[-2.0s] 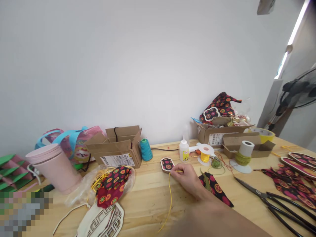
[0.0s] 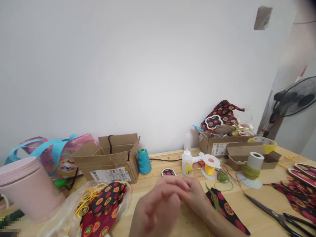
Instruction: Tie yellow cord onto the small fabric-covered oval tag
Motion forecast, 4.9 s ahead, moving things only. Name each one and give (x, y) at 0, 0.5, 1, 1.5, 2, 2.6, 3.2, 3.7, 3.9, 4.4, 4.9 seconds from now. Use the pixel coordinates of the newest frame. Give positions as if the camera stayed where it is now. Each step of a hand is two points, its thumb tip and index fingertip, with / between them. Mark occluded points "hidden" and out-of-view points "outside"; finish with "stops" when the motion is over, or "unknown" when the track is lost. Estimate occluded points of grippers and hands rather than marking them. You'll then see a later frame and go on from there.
length of yellow cord: (170, 193) (169, 196) (173, 189) (173, 187) (174, 186) (181, 180) (173, 187) stops
right hand: (175, 182)/(173, 188) (175, 184)/(174, 189) (176, 183)/(174, 188) (176, 181)/(174, 186) (178, 180)/(175, 185) (184, 181)/(175, 177) (176, 191)/(169, 186) (175, 186)/(172, 187) (174, 187)/(173, 189) (174, 188)/(173, 189) (173, 185)/(170, 194)

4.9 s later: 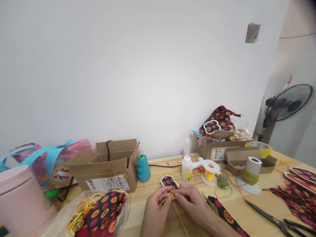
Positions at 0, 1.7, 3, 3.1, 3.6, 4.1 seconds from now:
small fabric-covered oval tag: (169, 183) (166, 189) (168, 188) (168, 188) (167, 186) (167, 185)
length of yellow cord: (171, 196) (172, 207) (176, 198) (176, 198) (173, 197) (174, 194)
left hand: (173, 195)/(172, 188) (163, 205)/(167, 198) (172, 197)/(173, 209) (171, 197)/(173, 207) (174, 198)/(178, 201) (173, 197)/(175, 199)
right hand: (174, 194)/(171, 203) (207, 218)/(207, 214) (189, 196)/(187, 199) (188, 197)/(186, 199) (173, 196)/(176, 203) (176, 187)/(177, 195)

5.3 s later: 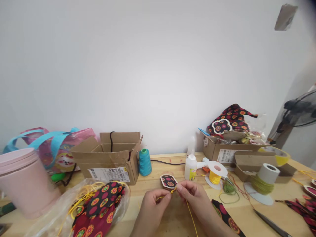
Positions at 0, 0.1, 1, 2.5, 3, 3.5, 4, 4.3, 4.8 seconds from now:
length of yellow cord: (174, 190) (174, 191) (174, 191) (173, 193) (173, 194) (171, 196) (171, 196) (170, 194) (172, 195)
left hand: (172, 193)/(176, 199) (172, 192)/(176, 195) (172, 193)/(176, 201) (172, 194)/(176, 192) (173, 195)/(178, 192) (175, 196)/(179, 190) (174, 195)/(177, 195) (172, 193)/(175, 204) (173, 196)/(176, 206)
right hand: (175, 184)/(175, 192) (175, 184)/(175, 192) (177, 182)/(175, 190) (174, 190)/(174, 199) (175, 189)/(173, 197) (173, 191)/(172, 201) (173, 189)/(173, 201) stops

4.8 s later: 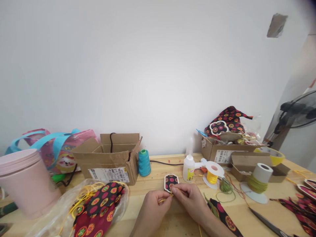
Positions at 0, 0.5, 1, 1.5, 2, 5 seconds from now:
right hand: (172, 188)/(172, 199) (172, 187)/(176, 201) (173, 186)/(175, 199) (174, 185)/(176, 198) (174, 184)/(175, 194) (175, 198)/(170, 199)

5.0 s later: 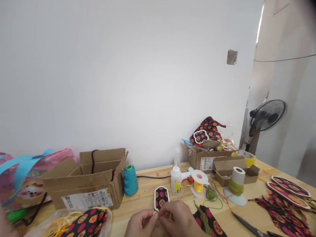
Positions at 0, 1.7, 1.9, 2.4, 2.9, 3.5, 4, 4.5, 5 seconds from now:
small fabric-covered oval tag: (161, 198) (158, 198) (158, 200) (159, 203) (156, 205) (158, 203) stops
length of yellow cord: (156, 213) (154, 213) (156, 215) (165, 217) (159, 221) (159, 221) (162, 226) (162, 224) (162, 224)
left hand: (161, 212)/(162, 220) (159, 215)/(157, 203) (159, 215)/(157, 205) (154, 217)/(155, 210) (154, 222)/(158, 214) (156, 226)/(162, 225) (154, 232)/(160, 227) (157, 227)/(160, 228) (160, 225)/(163, 228)

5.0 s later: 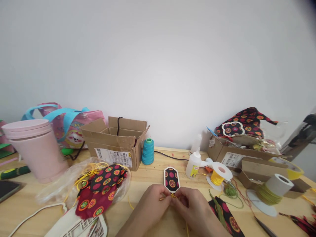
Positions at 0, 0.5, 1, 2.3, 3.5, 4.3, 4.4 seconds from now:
small fabric-covered oval tag: (172, 180) (171, 175) stops
length of yellow cord: (173, 196) (172, 189) (173, 187) (176, 185) stops
left hand: (171, 196)/(173, 200) (169, 186)/(173, 190) (171, 187)/(173, 193) (174, 188)/(176, 196) (174, 184)/(179, 185) (172, 185)/(172, 182) (172, 184)/(172, 183)
right hand: (175, 198)/(175, 204) (175, 188)/(173, 194) (174, 186)/(171, 192) (179, 180)/(177, 184) stops

